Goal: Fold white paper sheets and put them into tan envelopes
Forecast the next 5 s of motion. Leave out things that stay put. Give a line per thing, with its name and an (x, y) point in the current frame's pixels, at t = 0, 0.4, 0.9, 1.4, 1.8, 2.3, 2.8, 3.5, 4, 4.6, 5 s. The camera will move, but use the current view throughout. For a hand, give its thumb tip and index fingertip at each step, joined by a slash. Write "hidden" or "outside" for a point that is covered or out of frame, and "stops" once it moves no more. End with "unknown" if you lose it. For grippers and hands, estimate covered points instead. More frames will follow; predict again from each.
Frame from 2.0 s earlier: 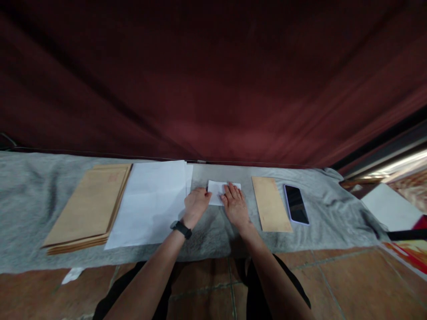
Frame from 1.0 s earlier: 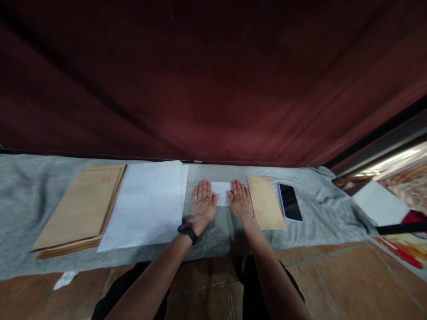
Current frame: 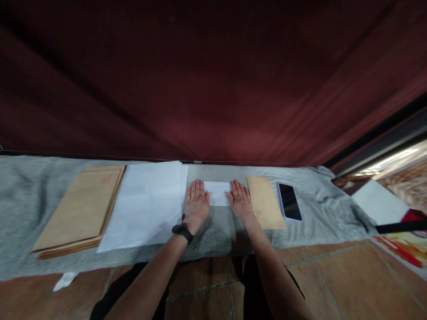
folded white paper: (219, 194) (219, 194) (220, 194) (220, 194) (227, 180) (218, 192) (221, 200) stops
left hand: (208, 195)/(202, 183) (225, 206)/(221, 191) (210, 201)/(206, 188) (207, 197)/(207, 185) (205, 183)/(201, 177) (206, 195)/(199, 175) (204, 198)/(208, 181) (218, 206)/(220, 192) (216, 206)/(209, 190) unknown
right hand: (229, 195)/(232, 183) (230, 195)/(232, 183) (231, 194)/(234, 183) (215, 208)/(217, 192) (229, 190)/(225, 183) (235, 192)/(236, 192) (236, 202)/(236, 201) (220, 205)/(222, 192) (226, 205)/(232, 192) (235, 203)/(238, 197) (233, 202)/(235, 205)

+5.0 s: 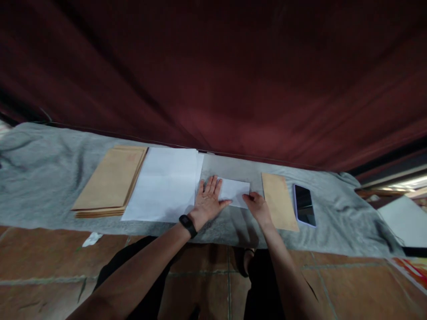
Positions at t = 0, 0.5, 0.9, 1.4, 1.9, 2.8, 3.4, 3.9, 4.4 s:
folded white paper: (233, 193) (245, 184) (235, 193) stops
left hand: (230, 201)/(221, 181) (235, 182)/(237, 174) (230, 190)/(230, 182) (223, 187)/(223, 184) (227, 191)/(220, 176) (230, 200)/(234, 186) (227, 200)/(226, 185) (224, 200)/(223, 185) (222, 198)/(221, 184)
right hand: (245, 196)/(246, 199) (250, 194)/(248, 190) (240, 196)/(238, 187) (246, 198)/(248, 189) (247, 197)/(250, 188) (231, 200)/(233, 187) (239, 199)/(242, 187) (232, 201)/(234, 187) (232, 206)/(235, 191)

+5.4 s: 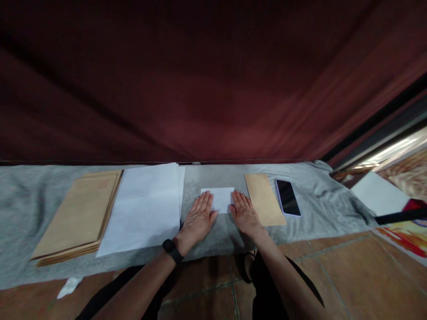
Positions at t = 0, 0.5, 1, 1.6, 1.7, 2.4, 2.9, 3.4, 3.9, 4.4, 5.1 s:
folded white paper: (218, 200) (218, 200) (219, 196) (219, 189) (217, 194) (218, 202) (218, 201) (219, 203) (220, 203) (221, 202) (226, 200)
left hand: (215, 213)/(212, 197) (214, 214)/(212, 199) (214, 210)/(212, 196) (219, 200)/(223, 198) (214, 198)/(215, 196) (204, 207)/(204, 194) (225, 213)/(224, 197) (216, 210)/(209, 195) (215, 211)/(207, 194) (215, 210)/(208, 193) (223, 201)/(228, 191)
right hand: (232, 207)/(233, 194) (234, 202)/(236, 193) (232, 195)/(231, 200) (232, 197)/(232, 197) (233, 197)/(234, 197) (222, 202)/(221, 191) (220, 214)/(217, 199) (224, 209)/(229, 195) (232, 211)/(236, 197) (236, 206)/(237, 198) (236, 191)/(230, 191)

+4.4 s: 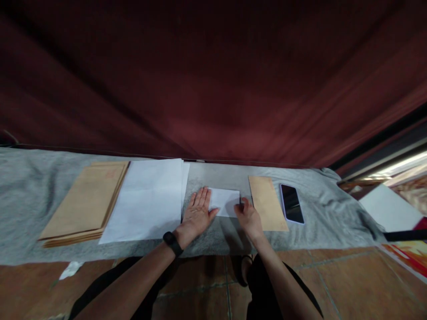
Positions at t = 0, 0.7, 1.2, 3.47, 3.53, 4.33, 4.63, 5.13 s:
folded white paper: (223, 202) (229, 200) (222, 191) (222, 206) stops
left hand: (216, 209)/(211, 192) (226, 201)/(231, 191) (212, 189)/(209, 186) (206, 211)/(211, 199) (206, 211)/(210, 199) (225, 208)/(227, 195) (227, 211)/(222, 194) (219, 211)/(224, 194)
right hand: (238, 207)/(240, 199) (240, 192)/(233, 191) (234, 197)/(236, 194) (238, 197)/(237, 199) (238, 198)/(238, 203) (229, 197)/(226, 197) (235, 197)/(231, 195) (212, 208)/(214, 193)

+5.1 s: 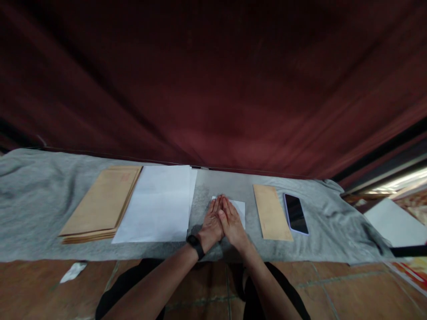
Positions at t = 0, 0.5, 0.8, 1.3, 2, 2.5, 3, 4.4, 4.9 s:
left hand: (225, 217)/(230, 201) (227, 217)/(229, 202) (227, 218)/(225, 201) (222, 216)/(214, 199) (226, 220)/(227, 204) (222, 218)/(224, 201) (226, 215)/(220, 199) unknown
right hand: (219, 214)/(221, 199) (223, 218)/(223, 203) (228, 220)/(230, 204) (232, 221)/(239, 205) (233, 219)/(240, 204) (227, 219)/(230, 203) (236, 214)/(241, 201) (250, 200)/(252, 195) (240, 208)/(240, 208)

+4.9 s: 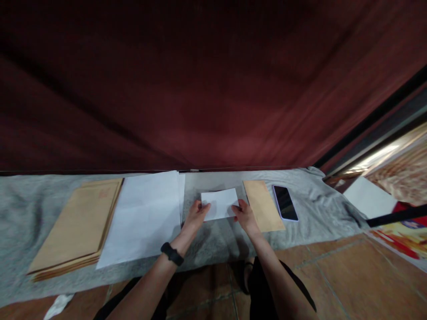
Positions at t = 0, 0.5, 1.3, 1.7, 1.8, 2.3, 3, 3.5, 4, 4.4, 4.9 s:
folded white paper: (220, 204) (219, 209) (219, 209) (221, 208) (221, 208) (220, 208) (225, 199) (217, 211) stops
left hand: (210, 206)/(207, 207) (206, 213)/(204, 205) (225, 219)/(222, 203) (219, 213)/(213, 198) (218, 212)/(212, 198) (207, 207)/(207, 196) (212, 202)/(212, 197) (206, 206)/(199, 187) (228, 221)/(229, 208) (223, 220)/(226, 205) (218, 218)/(217, 203)
right hand: (232, 207)/(232, 207) (219, 216)/(218, 203) (227, 218)/(226, 203) (230, 214)/(231, 201) (229, 214)/(231, 201) (214, 221)/(217, 205) (233, 199)/(223, 195) (232, 213)/(233, 216) (236, 215)/(235, 217) (219, 213)/(219, 202) (222, 217)/(222, 204)

